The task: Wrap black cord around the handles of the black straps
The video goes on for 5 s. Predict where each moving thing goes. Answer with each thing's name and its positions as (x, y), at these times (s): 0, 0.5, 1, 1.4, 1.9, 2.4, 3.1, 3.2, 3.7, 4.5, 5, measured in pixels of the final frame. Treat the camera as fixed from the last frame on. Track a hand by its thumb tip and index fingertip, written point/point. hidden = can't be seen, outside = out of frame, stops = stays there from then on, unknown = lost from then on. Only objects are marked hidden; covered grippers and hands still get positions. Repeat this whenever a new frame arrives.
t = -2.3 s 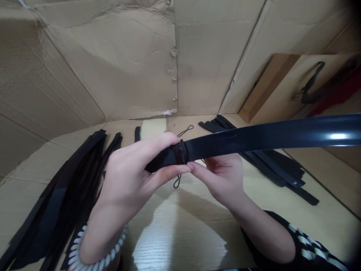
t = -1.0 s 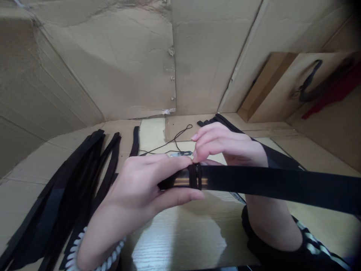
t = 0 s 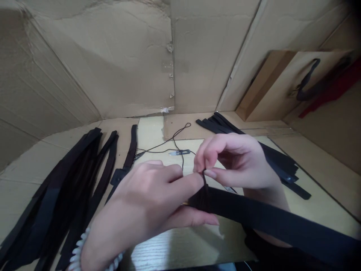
long curved black strap: (228, 205) (230, 204) (231, 204) (232, 200) (226, 183) (213, 164) (206, 146) (206, 146) (206, 143) (192, 147) (195, 125)
black cord: (203, 179) (203, 180) (204, 180) (205, 177) (199, 171) (184, 155) (182, 171) (182, 171) (184, 170) (167, 157) (183, 155)
left hand: (220, 222)/(194, 186) (209, 205)/(188, 184) (217, 216)/(191, 184) (227, 220)/(187, 190) (213, 202)/(189, 176) (197, 178)/(180, 159) (183, 158)/(173, 145) (180, 157)/(175, 146) (177, 158)/(181, 137) (163, 144)/(162, 184) (176, 143)/(181, 152)
right hand: (203, 176)/(211, 171) (204, 168)/(202, 176) (207, 177)/(206, 183) (202, 166)/(205, 171) (193, 157)/(195, 162) (184, 160)/(175, 158) (184, 157)/(177, 165) (185, 158)/(176, 163) (183, 155)/(168, 157) (170, 163)/(174, 178) (180, 139)/(176, 146)

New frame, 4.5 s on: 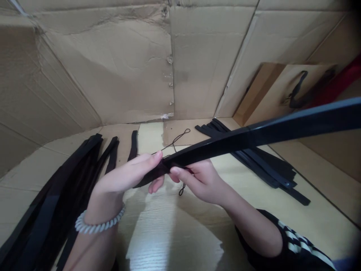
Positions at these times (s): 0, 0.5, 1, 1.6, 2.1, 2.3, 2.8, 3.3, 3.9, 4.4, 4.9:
long curved black strap: (192, 154) (194, 133) (206, 140) (204, 142) (200, 144) (202, 142) (200, 139) (194, 136) (189, 134) (191, 135) (191, 138)
black cord: (168, 163) (184, 161) (186, 153) (183, 152) (186, 153) (184, 152) (184, 149) (185, 146) (179, 146) stops
left hand: (165, 151)/(164, 189) (177, 150)/(181, 159) (186, 153)/(177, 139) (176, 152)/(182, 135) (171, 149)/(174, 156) (184, 159)/(179, 145) (177, 151)/(175, 140) (176, 149)/(175, 145) (176, 152)/(173, 140) (172, 146)/(172, 144) (175, 155)/(171, 160)
right hand: (171, 169)/(175, 184) (181, 146)/(177, 152) (187, 142)/(182, 155) (187, 148)/(193, 157) (199, 141)/(196, 157) (195, 143)/(192, 158) (192, 140)/(200, 161) (191, 133)/(192, 149) (186, 134)/(182, 139) (194, 131)/(190, 139) (191, 136)/(186, 137)

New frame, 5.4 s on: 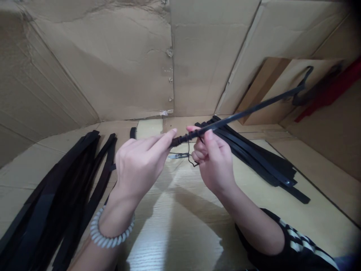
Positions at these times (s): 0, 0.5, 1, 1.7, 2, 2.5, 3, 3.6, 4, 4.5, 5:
long curved black strap: (195, 134) (195, 137) (199, 136) (202, 139) (200, 134) (198, 132) (195, 129) (196, 135) stops
left hand: (167, 143)/(174, 135) (178, 154)/(166, 152) (161, 144)/(162, 165) (181, 160)/(164, 168) (180, 152)/(168, 152) (183, 152)/(175, 147) (173, 147)/(162, 162) (178, 155)/(173, 161) (171, 145)/(166, 148) (175, 161)/(167, 161) (160, 149)/(156, 156)
right hand: (203, 128)/(190, 135) (199, 130)/(189, 139) (196, 140)/(203, 154) (203, 142)/(212, 165) (201, 132)/(202, 145) (207, 127)/(208, 145) (205, 124)/(203, 140) (202, 128)/(211, 147) (207, 119)/(204, 137) (207, 123)/(207, 142) (211, 123)/(199, 134)

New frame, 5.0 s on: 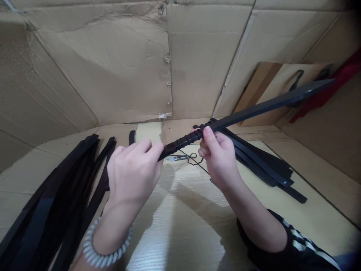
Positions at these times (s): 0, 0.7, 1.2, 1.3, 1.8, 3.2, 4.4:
long curved black strap: (191, 138) (191, 135) (192, 137) (192, 138) (192, 140) (202, 144) (188, 128)
black cord: (185, 142) (188, 137) (190, 140) (190, 140) (190, 142) (185, 153) (180, 146)
left hand: (158, 152)/(154, 159) (157, 145)/(157, 150) (171, 156)/(165, 145) (171, 156)/(168, 146) (173, 160)/(168, 148) (181, 168)/(172, 155) (163, 139)/(178, 170)
right hand: (205, 126)/(195, 137) (212, 126)/(215, 145) (211, 126)/(211, 143) (212, 126)/(207, 139) (214, 126)/(201, 123) (195, 156)/(187, 142) (204, 145)/(200, 157)

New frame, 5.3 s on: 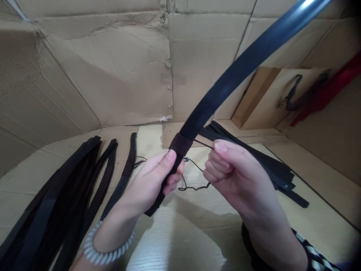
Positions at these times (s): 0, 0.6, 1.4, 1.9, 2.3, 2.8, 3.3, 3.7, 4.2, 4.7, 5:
long curved black strap: (192, 128) (207, 140) (199, 156) (193, 152) (195, 149) (192, 158) (193, 152) (193, 157) (193, 160) (194, 151) (191, 156)
black cord: (183, 145) (194, 150) (179, 160) (177, 159) (178, 158) (170, 161) (177, 158) (180, 162) (182, 166) (180, 155) (181, 162)
left hand: (181, 150)/(182, 173) (189, 161)/(178, 146) (184, 166)/(176, 155) (172, 157)/(165, 163) (185, 162)/(169, 163) (179, 161)/(171, 153) (167, 152)/(163, 165) (179, 160)/(169, 168) (188, 172)/(182, 182) (181, 159)/(169, 156) (176, 157)/(178, 180)
right hand: (210, 145)/(230, 171) (210, 138)/(214, 160) (187, 165)/(187, 147) (193, 152)/(184, 149) (186, 158)/(179, 154) (182, 166)/(179, 152) (184, 157)/(177, 153) (193, 155)/(181, 153) (191, 159)/(188, 164) (192, 150)/(194, 164) (190, 155)/(185, 167)

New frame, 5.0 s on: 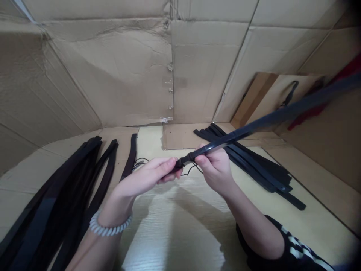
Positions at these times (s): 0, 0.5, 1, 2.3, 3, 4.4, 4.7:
long curved black strap: (193, 156) (196, 155) (195, 152) (192, 153) (195, 161) (186, 148) (183, 153)
black cord: (183, 162) (185, 158) (183, 155) (186, 155) (188, 162) (187, 150) (184, 155)
left hand: (179, 157)/(180, 180) (188, 163)/(177, 164) (178, 156)/(173, 151) (160, 147)/(167, 137) (159, 157)/(164, 167) (168, 151)/(160, 159) (149, 159)/(156, 177)
right hand: (191, 155)/(186, 167) (195, 152)/(202, 165) (209, 155)/(195, 157) (215, 144)/(207, 160) (217, 145)/(208, 162) (199, 146)/(203, 163) (203, 147)/(206, 165)

